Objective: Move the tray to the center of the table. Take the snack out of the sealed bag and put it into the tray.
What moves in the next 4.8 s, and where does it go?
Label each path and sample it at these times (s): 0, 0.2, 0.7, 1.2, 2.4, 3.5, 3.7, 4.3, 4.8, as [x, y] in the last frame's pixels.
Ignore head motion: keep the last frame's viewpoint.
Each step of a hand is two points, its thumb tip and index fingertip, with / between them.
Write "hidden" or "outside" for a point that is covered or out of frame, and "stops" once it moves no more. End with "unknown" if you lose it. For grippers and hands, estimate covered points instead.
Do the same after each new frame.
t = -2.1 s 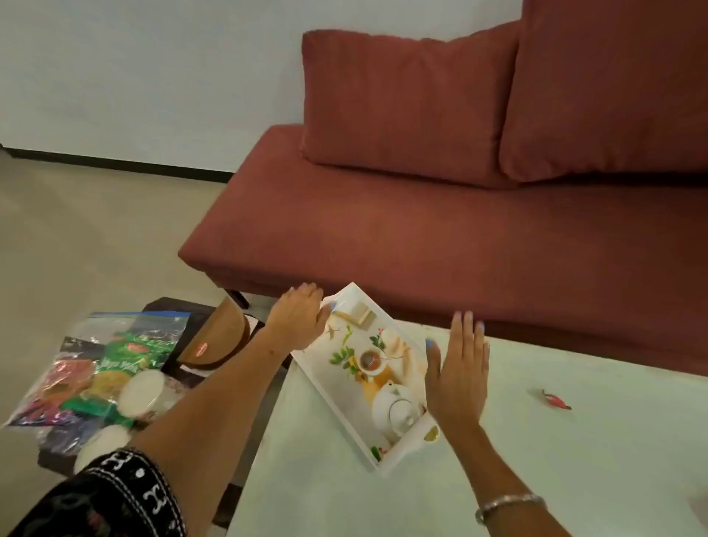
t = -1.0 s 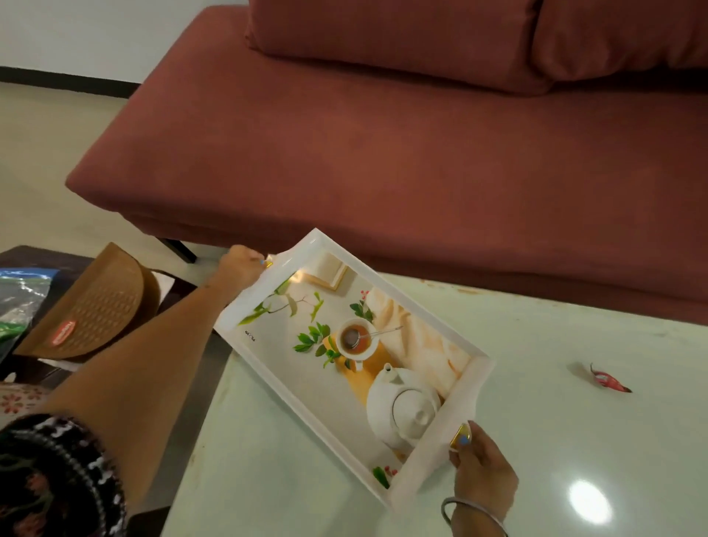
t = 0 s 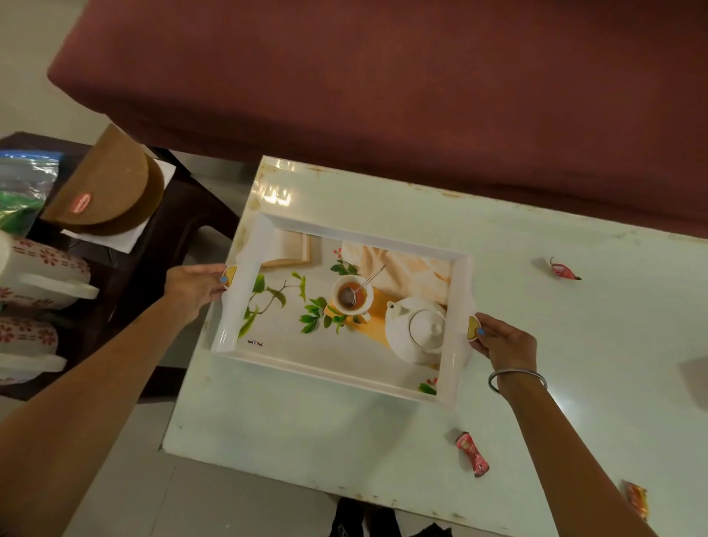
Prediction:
clear zip bag with blue seal: [24, 190] [24, 190] [24, 190] [24, 190] [36, 255] [143, 3] [279, 161] [300, 264] [280, 282]
green snack packet: [17, 213] [17, 213] [17, 213] [17, 213] [17, 213] [169, 264] [238, 288] [244, 363] [208, 401]
left hand: [223, 264]/[226, 271] [224, 266]/[226, 271] [226, 273]/[219, 268] [24, 316]/[8, 290] outside outside outside/[151, 31] [272, 222]/[260, 237] [216, 244]/[233, 258]
right hand: [474, 333]/[476, 318] [471, 335]/[473, 321] [477, 332]/[485, 316] [332, 235]/[343, 206] [13, 169]/[88, 161] outside outside/[104, 50] [241, 204]/[242, 222] [224, 249]/[207, 266]

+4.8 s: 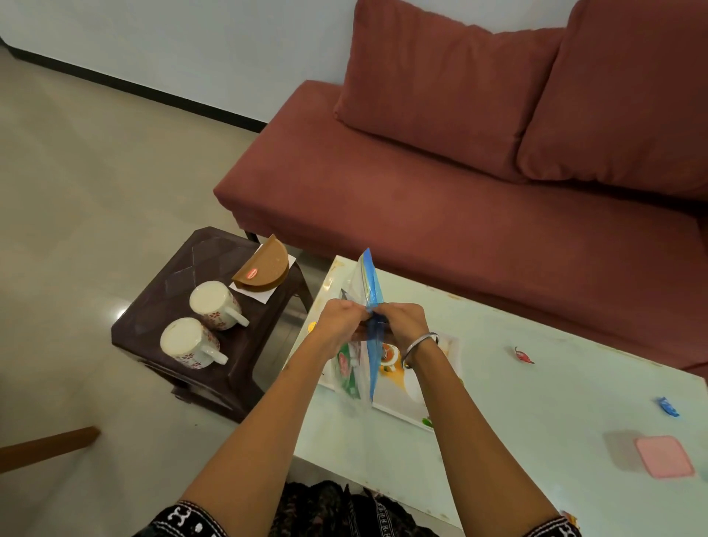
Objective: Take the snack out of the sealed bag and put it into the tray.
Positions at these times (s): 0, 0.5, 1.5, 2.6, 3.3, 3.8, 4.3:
clear zip bag with blue seal: [363, 330] [374, 333] [384, 327] [408, 330] [412, 372] [404, 339] [398, 335]
black and orange snack packet: [128, 284] [128, 284] [128, 284] [128, 284] [386, 351] [461, 285] [470, 380]
green snack packet: [347, 369] [363, 378] [366, 376] [369, 355] stops
left hand: [368, 307]/[371, 313] [372, 301]/[372, 313] [379, 303]/[381, 326] [358, 307]/[371, 295] [371, 340]/[383, 320] [358, 315]/[363, 293] [351, 315]/[356, 295]
right hand: [369, 309]/[366, 314] [376, 309]/[368, 329] [389, 302]/[386, 322] [459, 312]/[461, 309] [406, 361]/[413, 361] [528, 281]/[517, 266] [483, 384]/[478, 383]

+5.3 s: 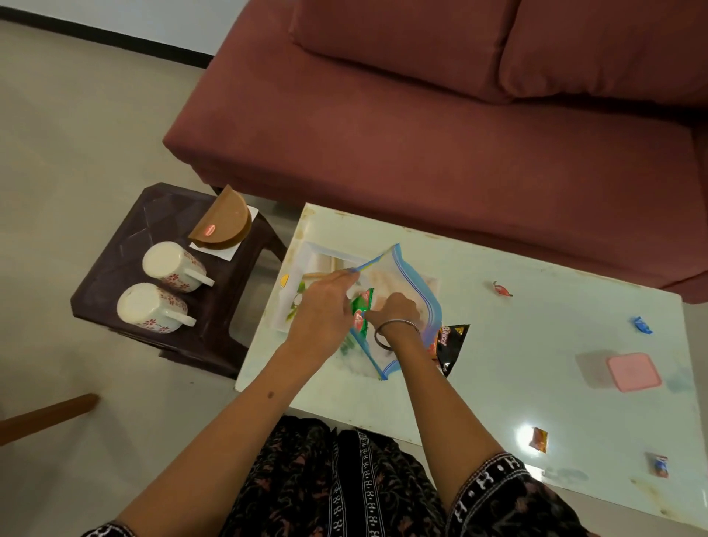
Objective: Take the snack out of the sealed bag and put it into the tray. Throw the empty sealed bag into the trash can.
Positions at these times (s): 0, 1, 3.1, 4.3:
clear zip bag with blue seal: [387, 310] [359, 282] [334, 320] outside
green snack packet: [361, 313] [484, 252] [435, 302] [435, 302]
left hand: [348, 295]/[354, 269] [325, 274]/[324, 254] [325, 316]/[320, 282] outside/[693, 529]
right hand: [359, 310]/[378, 316] [513, 238]/[494, 235] [332, 336]/[333, 315] outside

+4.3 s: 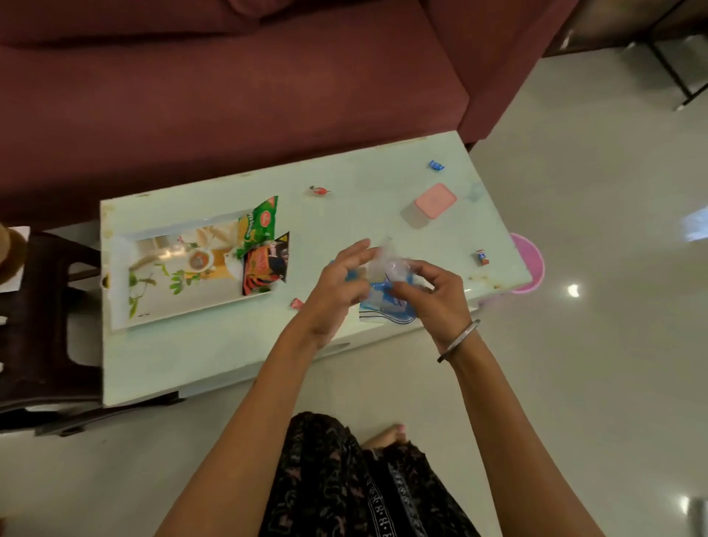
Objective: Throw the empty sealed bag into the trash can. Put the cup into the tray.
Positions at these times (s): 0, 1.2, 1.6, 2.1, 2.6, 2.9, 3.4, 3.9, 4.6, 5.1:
clear zip bag with blue seal: [387, 286] [566, 173] [583, 193] [529, 238] [513, 253] [533, 246] [533, 246] [533, 246] hidden hidden
left hand: [380, 288]/[393, 252] [560, 185]/[559, 169] [585, 158]/[587, 174] [536, 192]/[543, 200] [534, 190]/[545, 195] [526, 192]/[532, 192] [456, 174]/[458, 169] [282, 219]/[286, 214] [83, 307]/[84, 302] outside
right hand: [393, 286]/[392, 268] [563, 172]/[560, 173] [574, 200]/[577, 192] [536, 249]/[532, 246] [512, 262]/[508, 264] [537, 232]/[533, 243] [512, 171]/[502, 177] [391, 159]/[381, 164] [164, 212]/[162, 214] [4, 249]/[1, 243]

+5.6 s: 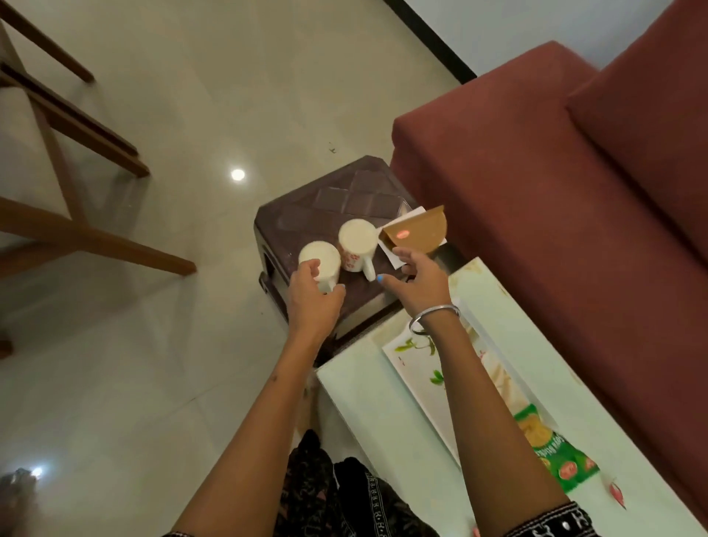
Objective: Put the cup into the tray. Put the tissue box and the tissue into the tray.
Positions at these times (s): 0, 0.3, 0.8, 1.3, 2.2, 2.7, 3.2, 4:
white floral mug: [320, 264] [325, 266] [329, 271] [339, 293] [473, 410] [480, 418] [476, 421] [469, 422]
white floral mug: [357, 244] [357, 242] [351, 248] [367, 267] [502, 385] [498, 391] [493, 394] [503, 387]
left hand: [342, 283]/[318, 258] [335, 288]/[317, 234] [330, 287]/[324, 241] [345, 316]/[336, 267] [485, 449]/[473, 389] [489, 449]/[478, 396] [481, 446]/[474, 399] [447, 400]/[441, 372]
right hand: [376, 275]/[391, 248] [353, 264]/[360, 223] [347, 258]/[346, 223] [364, 281]/[366, 240] [514, 415]/[505, 362] [505, 416]/[499, 370] [498, 415]/[494, 372] [512, 383]/[525, 366]

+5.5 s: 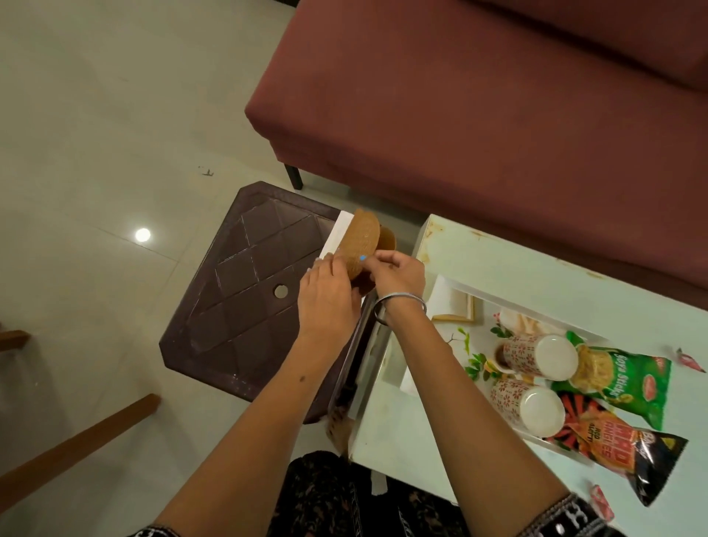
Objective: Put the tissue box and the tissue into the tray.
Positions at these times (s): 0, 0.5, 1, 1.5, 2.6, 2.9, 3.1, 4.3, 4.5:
brown semicircular tissue holder: [363, 246] [415, 304] [453, 353] [452, 347] [451, 340] stops
white paper tissue: [336, 235] [336, 235] [336, 235] [336, 235] [354, 256] [361, 260] [372, 276] [453, 350] [449, 352]
left hand: [356, 286]/[340, 252] [404, 328]/[403, 313] [445, 375]/[444, 354] [446, 373]/[442, 349] [342, 266]/[313, 256] [348, 272]/[337, 270] [359, 288]/[352, 287] [444, 380]/[447, 375] [434, 384]/[437, 380]
right hand: [363, 257]/[367, 254] [432, 310]/[441, 310] [465, 367]/[464, 352] [463, 367]/[468, 347] [360, 271]/[378, 278] [360, 277]/[373, 285] [371, 298]/[382, 297] [456, 386]/[457, 380] [454, 397]/[450, 384]

